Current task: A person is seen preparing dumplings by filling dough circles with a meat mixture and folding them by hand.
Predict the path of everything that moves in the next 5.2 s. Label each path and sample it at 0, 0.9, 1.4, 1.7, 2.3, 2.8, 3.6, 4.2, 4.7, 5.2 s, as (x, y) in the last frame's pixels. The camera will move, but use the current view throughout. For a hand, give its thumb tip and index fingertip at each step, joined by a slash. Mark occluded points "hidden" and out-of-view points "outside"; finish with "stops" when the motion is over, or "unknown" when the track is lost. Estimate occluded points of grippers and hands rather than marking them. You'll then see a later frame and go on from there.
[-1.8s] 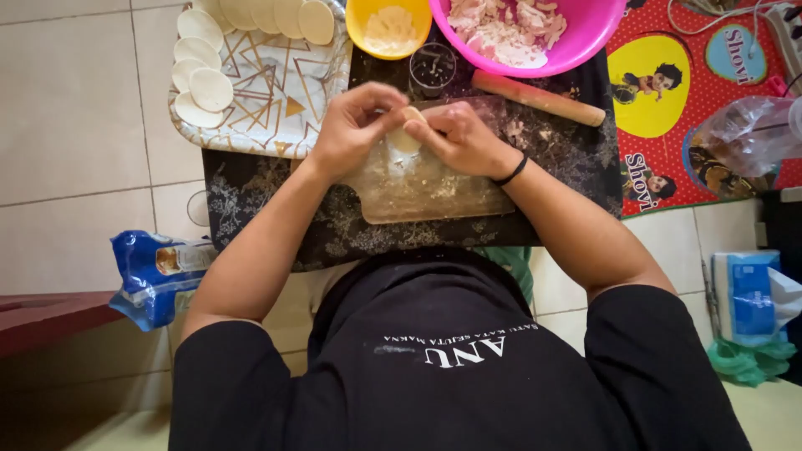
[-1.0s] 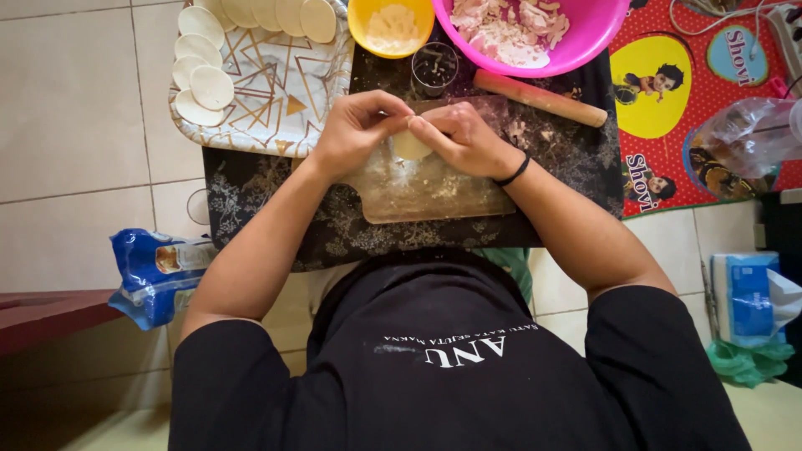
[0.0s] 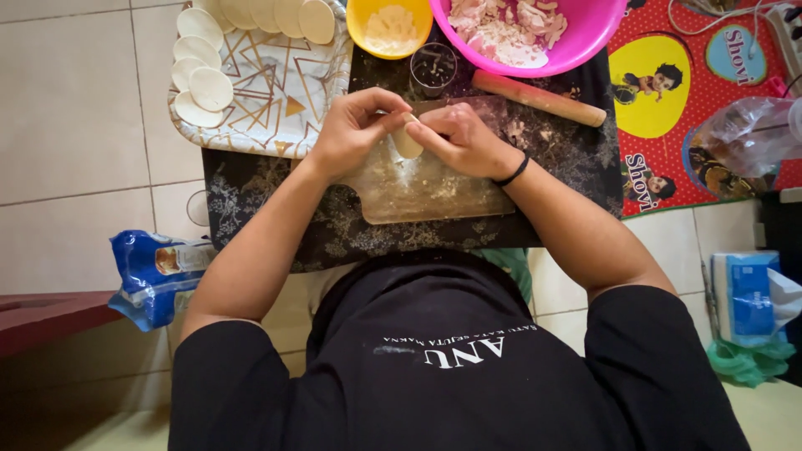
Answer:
left hand: (407, 121)/(411, 111) (407, 118)/(408, 95) (405, 115)/(404, 98) (406, 116)/(410, 95) (407, 116)/(408, 92) (407, 117)/(411, 98) (408, 123)/(408, 112) (408, 124)/(411, 109) (407, 120)/(410, 99) (409, 123)/(402, 110)

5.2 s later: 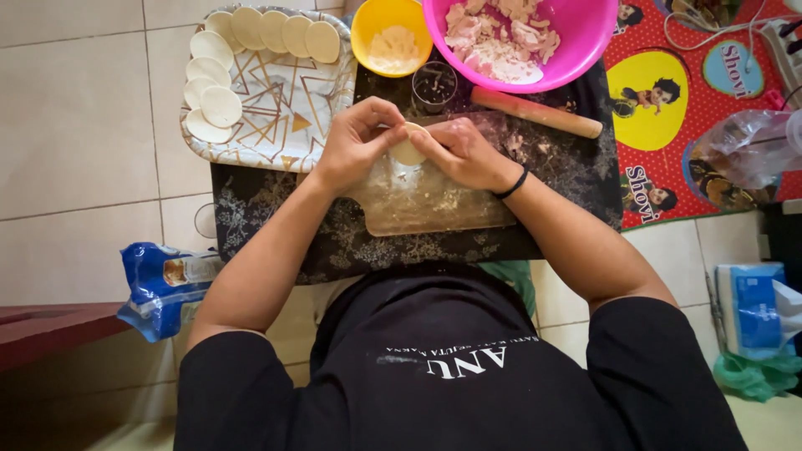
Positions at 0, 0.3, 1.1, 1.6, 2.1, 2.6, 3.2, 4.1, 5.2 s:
left hand: (410, 132)/(403, 120) (413, 138)/(408, 122) (411, 129)/(411, 106) (407, 126)/(403, 104) (411, 130)/(407, 113) (413, 134)/(410, 115) (413, 132)/(413, 105) (413, 134)/(410, 117) (410, 131)/(408, 111)

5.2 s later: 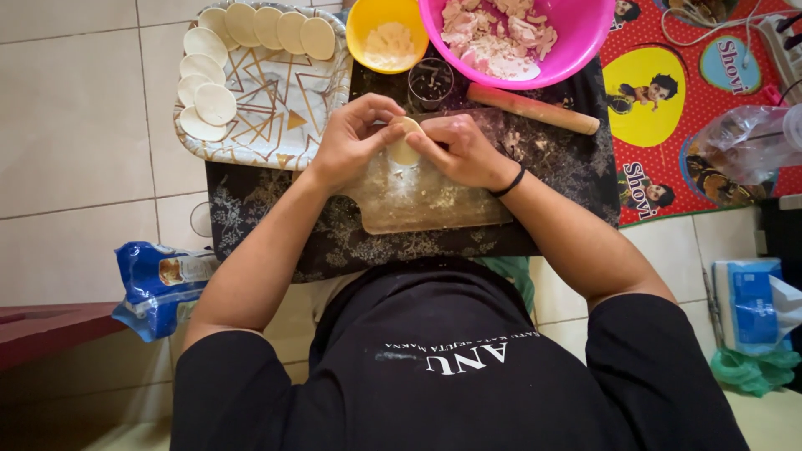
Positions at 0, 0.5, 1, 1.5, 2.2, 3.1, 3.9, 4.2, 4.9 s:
round dough wrapper: (403, 142) (403, 144) (406, 142) (405, 140) (402, 143) (404, 141) (407, 140) (410, 138) (405, 170)
right hand: (408, 136)/(437, 158) (406, 146)/(434, 165) (407, 135)/(438, 160) (411, 133)/(439, 159) (403, 142)/(432, 161) (407, 144)/(420, 159) (408, 135)/(432, 154) (410, 134)/(409, 142) (407, 148)/(408, 146)

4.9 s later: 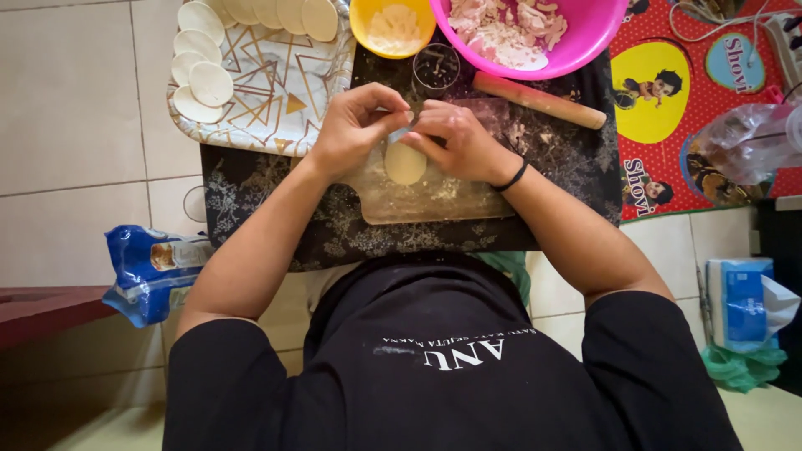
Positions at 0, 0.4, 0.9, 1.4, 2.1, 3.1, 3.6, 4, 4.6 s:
round dough wrapper: (405, 163) (406, 138) (404, 124) (409, 133) (409, 124) (407, 131) (407, 134) (407, 128) (406, 136)
right hand: (407, 140)/(408, 139) (410, 127)/(418, 133) (405, 134)/(425, 146) (408, 128)/(435, 148) (412, 130)/(415, 141) (410, 126)/(415, 145) (412, 128)/(422, 150) (413, 123)/(419, 144) (411, 136)/(426, 151)

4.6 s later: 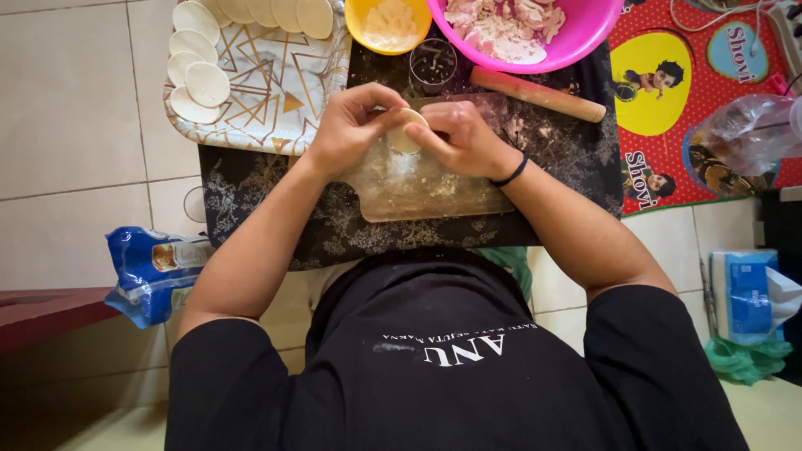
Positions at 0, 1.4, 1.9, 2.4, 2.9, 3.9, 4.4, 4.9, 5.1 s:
left hand: (405, 119)/(408, 110) (407, 121)/(411, 105) (405, 116)/(410, 98) (406, 117)/(410, 85) (403, 116)/(407, 82) (404, 117)/(405, 105) (405, 119)/(409, 108) (404, 116)/(408, 90) (405, 118)/(405, 105)

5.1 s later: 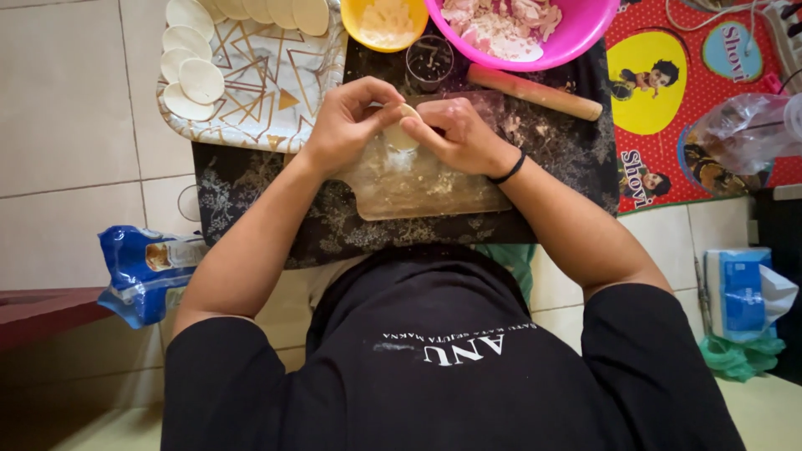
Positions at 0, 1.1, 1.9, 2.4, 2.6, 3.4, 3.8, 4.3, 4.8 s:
left hand: (403, 117)/(403, 104) (405, 112)/(405, 87) (409, 114)/(407, 103) (407, 113)/(406, 102) (407, 111)/(406, 95) stops

